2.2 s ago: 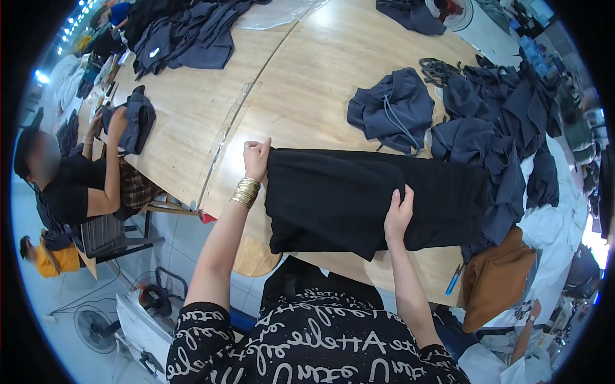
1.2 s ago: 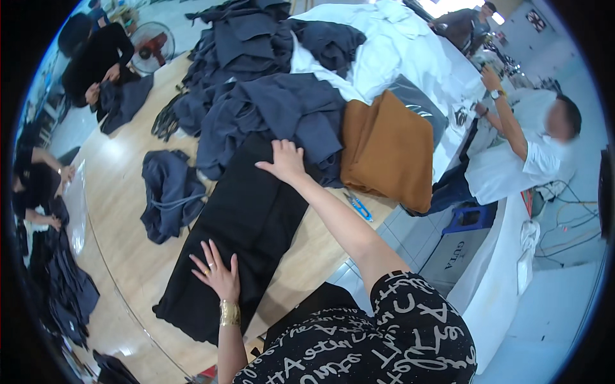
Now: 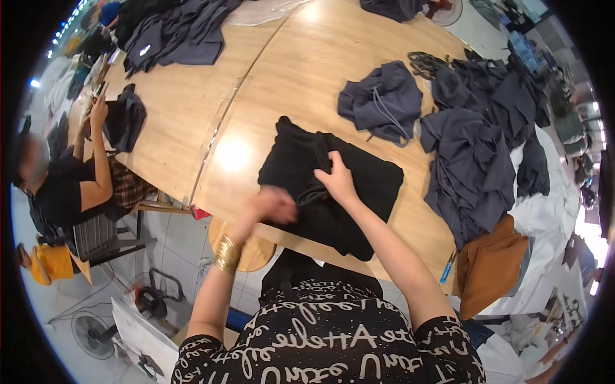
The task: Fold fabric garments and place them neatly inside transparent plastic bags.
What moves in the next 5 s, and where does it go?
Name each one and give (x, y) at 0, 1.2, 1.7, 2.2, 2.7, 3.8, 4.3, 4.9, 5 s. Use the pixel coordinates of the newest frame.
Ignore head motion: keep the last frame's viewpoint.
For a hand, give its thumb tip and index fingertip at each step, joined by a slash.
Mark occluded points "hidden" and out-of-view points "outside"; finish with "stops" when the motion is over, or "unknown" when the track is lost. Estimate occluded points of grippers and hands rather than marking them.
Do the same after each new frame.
black fabric garment: (332, 190) (316, 185) (318, 191) (307, 187) (318, 200) hidden hidden hidden hidden
left hand: (276, 201)/(290, 200) (271, 142)/(271, 124) (268, 178)/(277, 187) (300, 164)/(291, 138) (287, 147)/(282, 127) (439, 350)/(439, 349) (447, 348)/(446, 345) (458, 329)/(457, 323) (461, 326)/(460, 321)
right hand: (317, 170)/(327, 156) (339, 139)/(339, 112) (355, 169)/(359, 164) (323, 154)/(325, 133) (345, 202)/(352, 184) (409, 380)/(409, 380) outside outside outside

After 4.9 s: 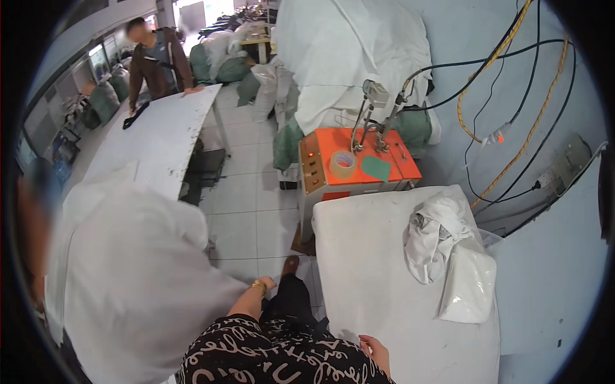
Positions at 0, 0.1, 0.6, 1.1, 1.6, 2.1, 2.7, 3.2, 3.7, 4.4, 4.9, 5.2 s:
clear plastic bag: hidden hidden hidden hidden hidden hidden hidden hidden (264, 73) (268, 55) (250, 64) (232, 62)
white woven sack: (264, 88) (264, 88) (264, 88) (264, 88) (264, 88) (264, 88) (267, 92) (262, 74) (263, 73) (260, 68) (262, 69) (262, 82)
left hand: (275, 284)/(270, 286) (272, 278)/(266, 281) (252, 204)/(250, 209) (230, 185)/(230, 190) (243, 110)/(244, 113) (245, 89)/(246, 90) (261, 74)/(263, 74) (260, 69)/(259, 71) (263, 72)/(260, 75) (263, 68)/(265, 66) (240, 64)/(241, 64) (224, 57)/(223, 57)
right hand: (361, 342)/(362, 337) (362, 328)/(362, 324) (321, 223)/(320, 222) (273, 151)/(273, 150) (263, 96)/(264, 98) (261, 72)/(263, 73) (265, 82)/(266, 82) (264, 74)/(265, 74) (264, 72)/(268, 72) (273, 47)/(272, 49) (261, 68)/(261, 68) (263, 79)/(263, 80)

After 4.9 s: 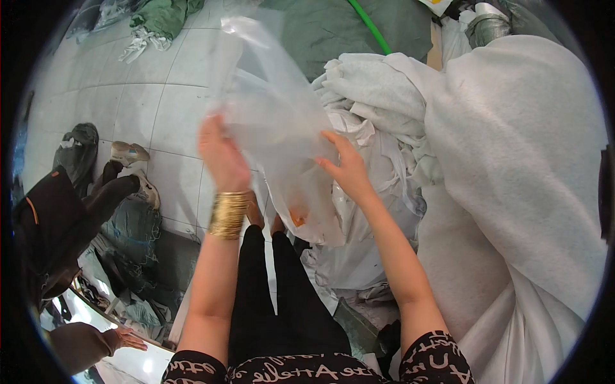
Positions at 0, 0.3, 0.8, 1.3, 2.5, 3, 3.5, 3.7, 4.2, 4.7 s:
clear plastic bag: (274, 115) (153, 180) (184, 233) (177, 228) (182, 266) (195, 263) (189, 275) (192, 274) (207, 278) (198, 321)
bunch of clear plastic bags: hidden hidden hidden (327, 192) (93, 203) (117, 205) (128, 208) (132, 211) (155, 207) (128, 257)
white woven sack: (317, 178) (303, 174) (315, 174) (316, 168) (311, 171) (311, 172) (308, 172) (309, 172) (308, 175) (304, 180)
left hand: (214, 117)/(222, 110) (92, 179)/(89, 166) (251, 200)/(247, 185) (255, 186)/(254, 161) (101, 247)/(93, 238) (124, 245)/(114, 237) (126, 249)/(122, 244) (133, 251)/(127, 246) (149, 255)/(141, 246) (139, 309)/(131, 300)
right hand: (317, 160)/(322, 135) (310, 153)/(309, 146) (331, 143)/(329, 128) (356, 164)/(357, 158) (323, 134)/(318, 124) (327, 138)/(321, 125) (324, 143)/(317, 128) (327, 139)/(321, 126) (347, 160)/(345, 156) (377, 135)/(374, 132)

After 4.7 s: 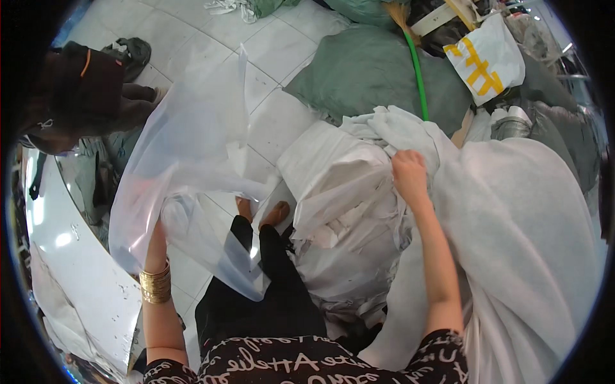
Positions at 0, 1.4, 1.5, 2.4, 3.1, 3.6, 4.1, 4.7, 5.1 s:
clear plastic bag: (211, 245) outside outside outside outside outside outside outside outside
bunch of clear plastic bags: (183, 158) outside outside outside outside outside hidden (80, 354) (80, 349)
left hand: (160, 208)/(156, 196) outside outside outside outside outside outside outside outside
right hand: (397, 172)/(396, 169) outside outside outside outside outside unknown

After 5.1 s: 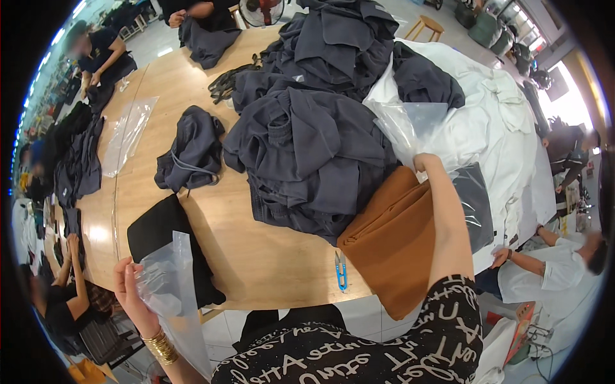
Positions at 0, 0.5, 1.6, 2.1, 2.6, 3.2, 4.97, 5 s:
clear plastic bag: (175, 293) (275, 168) (229, 229) (131, 236) (122, 220) (112, 225) (98, 228) (97, 226)
bunch of clear plastic bags: (408, 130) (405, 122) (336, 131) hidden hidden hidden hidden hidden
left hand: (125, 268)/(126, 258) (364, 164)/(364, 140) (192, 138)/(207, 129) (118, 250)/(121, 241) (124, 250)/(126, 248) (124, 257)/(121, 255) (92, 225)/(89, 226) (94, 226)/(91, 227)
right hand: (418, 172)/(417, 169) (391, 151)/(391, 138) (249, 231)/(239, 183) (103, 162)/(109, 154) (141, 261)/(134, 252) (135, 238)/(134, 237) (143, 172)/(145, 171) (158, 181)/(159, 180)

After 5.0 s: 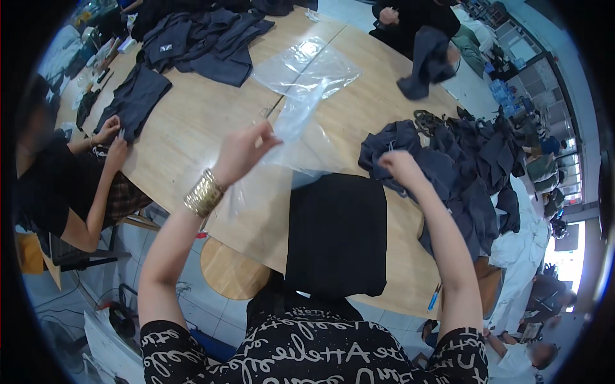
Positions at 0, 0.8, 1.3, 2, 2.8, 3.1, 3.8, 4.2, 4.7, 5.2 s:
black fabric garment: (336, 234) (336, 234) (336, 234) (375, 270) (383, 270) (383, 253) (362, 246) (325, 257) (325, 213) (319, 200)
clear plastic bag: (288, 146) (321, 103) (316, 145) (334, 175) (338, 187) (329, 180) (339, 170) (318, 183) (322, 192) (317, 208)
left hand: (279, 141)/(267, 137) (275, 89)/(277, 81) (261, 173)/(274, 155) (337, 222)/(346, 210) (313, 249)/(312, 228) (303, 253)/(306, 231) (317, 230)/(294, 208) (266, 238)/(267, 238) (280, 248)/(278, 249) (283, 282)/(282, 286)
right hand: (384, 165)/(382, 164) (382, 78)/(388, 76) (304, 243)/(314, 210) (378, 233)/(377, 228) (349, 312)/(338, 297) (343, 274)/(334, 257) (386, 200)/(386, 185) (368, 227)/(370, 227) (370, 253)/(366, 248) (371, 264)/(372, 263)

